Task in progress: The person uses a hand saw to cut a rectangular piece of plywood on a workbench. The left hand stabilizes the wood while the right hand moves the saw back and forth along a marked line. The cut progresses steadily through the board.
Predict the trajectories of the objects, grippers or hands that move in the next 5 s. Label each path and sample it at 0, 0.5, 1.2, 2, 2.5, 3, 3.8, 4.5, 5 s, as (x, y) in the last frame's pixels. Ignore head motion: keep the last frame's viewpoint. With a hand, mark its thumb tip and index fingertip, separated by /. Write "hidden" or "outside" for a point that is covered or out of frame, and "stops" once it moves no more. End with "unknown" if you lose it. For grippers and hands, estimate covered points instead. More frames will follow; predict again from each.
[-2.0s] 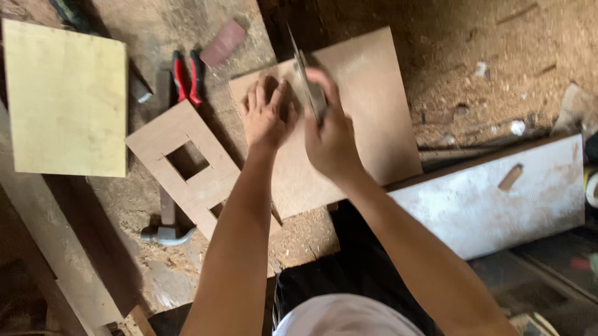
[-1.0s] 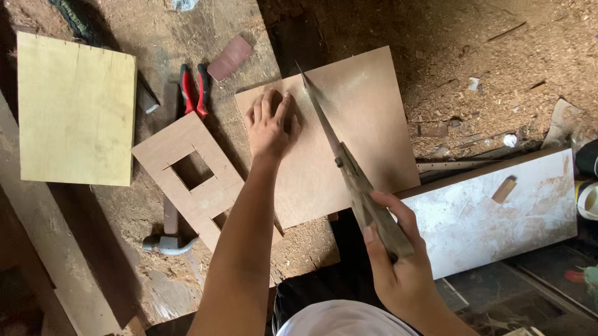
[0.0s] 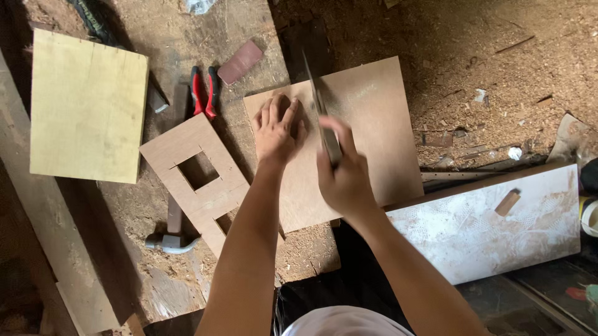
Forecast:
hand saw with wooden handle: (320, 110) (344, 156) (345, 165) (322, 110) (340, 165) (335, 130) (316, 91) (322, 95) (342, 164)
right hand: (321, 146)/(322, 117) (354, 214)/(359, 183) (355, 227)/(361, 198) (323, 167)/(322, 170) (344, 218)/(348, 225) (341, 174)/(342, 185) (321, 122)/(324, 105) (325, 122)/(324, 104) (344, 220)/(353, 192)

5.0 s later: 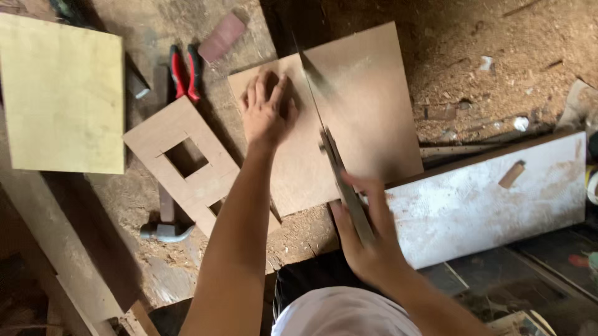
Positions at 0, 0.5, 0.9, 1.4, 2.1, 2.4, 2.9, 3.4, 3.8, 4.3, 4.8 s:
hand saw with wooden handle: (329, 147) (318, 123) (310, 88) (321, 115) (326, 118) (297, 40) (327, 124) (311, 97) (301, 59) (332, 133) (308, 93)
right hand: (333, 206)/(342, 176) (319, 167)/(323, 148) (314, 131)/(323, 110) (329, 173)/(334, 152) (340, 171)/(345, 148) (307, 73)/(309, 56) (343, 180)/(346, 158) (319, 147)/(321, 124) (301, 93)/(301, 66) (339, 187)/(344, 158) (311, 149)/(312, 122)

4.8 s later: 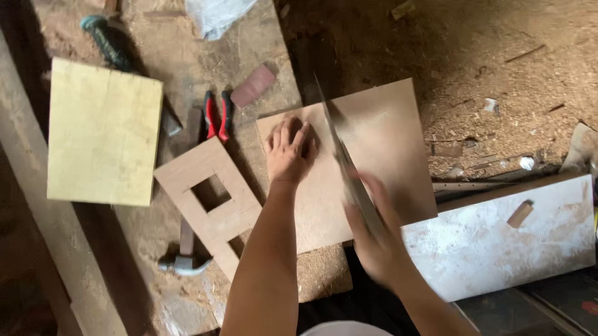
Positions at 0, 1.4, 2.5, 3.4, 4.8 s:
hand saw with wooden handle: (342, 157) (351, 156) (347, 138) (342, 145) (336, 124)
right hand: (343, 207)/(345, 183) (349, 196)/(346, 173) (342, 167)/(339, 148) (340, 183)/(338, 159) (334, 158)/(331, 140)

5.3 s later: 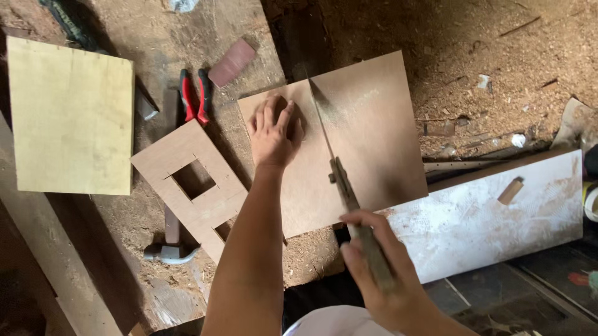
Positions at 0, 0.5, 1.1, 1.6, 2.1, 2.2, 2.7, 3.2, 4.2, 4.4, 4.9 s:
hand saw with wooden handle: (339, 175) (326, 142) (314, 85) (334, 138) (341, 176) (342, 185) (329, 132) (319, 105) (317, 116) (344, 179) (316, 102)
right hand: (342, 244)/(346, 217) (322, 188)/(320, 164) (308, 107)/(307, 90) (335, 180)/(331, 162) (348, 239)/(348, 219) (348, 246)/(349, 227) (330, 165)/(328, 142) (325, 137)/(321, 120) (315, 151)/(314, 129) (357, 246)/(356, 222) (312, 131)/(310, 112)

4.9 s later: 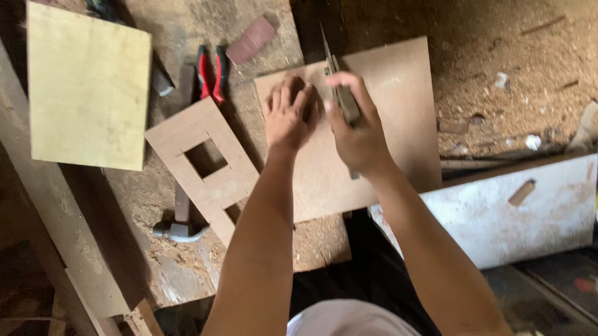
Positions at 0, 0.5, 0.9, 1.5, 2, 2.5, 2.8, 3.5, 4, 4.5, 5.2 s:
hand saw with wooden handle: (335, 77) (341, 114) (351, 127) (332, 77) (351, 120) (361, 148) (346, 106) (355, 133) (358, 131) (374, 144) (368, 133)
right hand: (330, 108)/(328, 87) (336, 154)/(337, 132) (346, 179)/(348, 152) (322, 111)/(322, 88) (356, 166)/(356, 146) (369, 207)/(369, 182) (352, 151)/(348, 131) (355, 179)/(355, 155) (361, 188)/(360, 163) (394, 204)/(396, 166) (380, 187)/(386, 157)

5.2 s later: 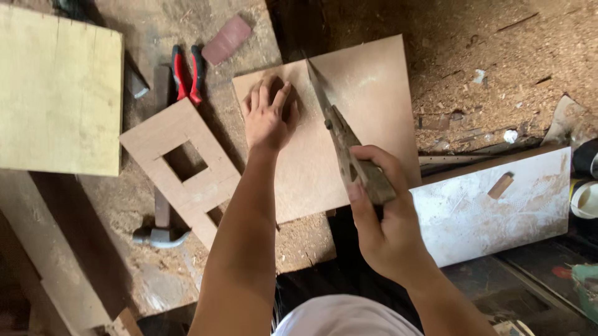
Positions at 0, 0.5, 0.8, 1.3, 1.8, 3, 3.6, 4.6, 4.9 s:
hand saw with wooden handle: (341, 133) (332, 128) (328, 106) (346, 151) (310, 71) (335, 114) (340, 165) (315, 85) (315, 98)
right hand: (355, 186)/(359, 156) (347, 192)/(347, 159) (336, 149)/(335, 121) (360, 217)/(363, 188) (314, 107)/(314, 82) (346, 159)/(347, 135) (353, 242)/(360, 213) (319, 126)/(317, 102) (317, 145)/(319, 118)

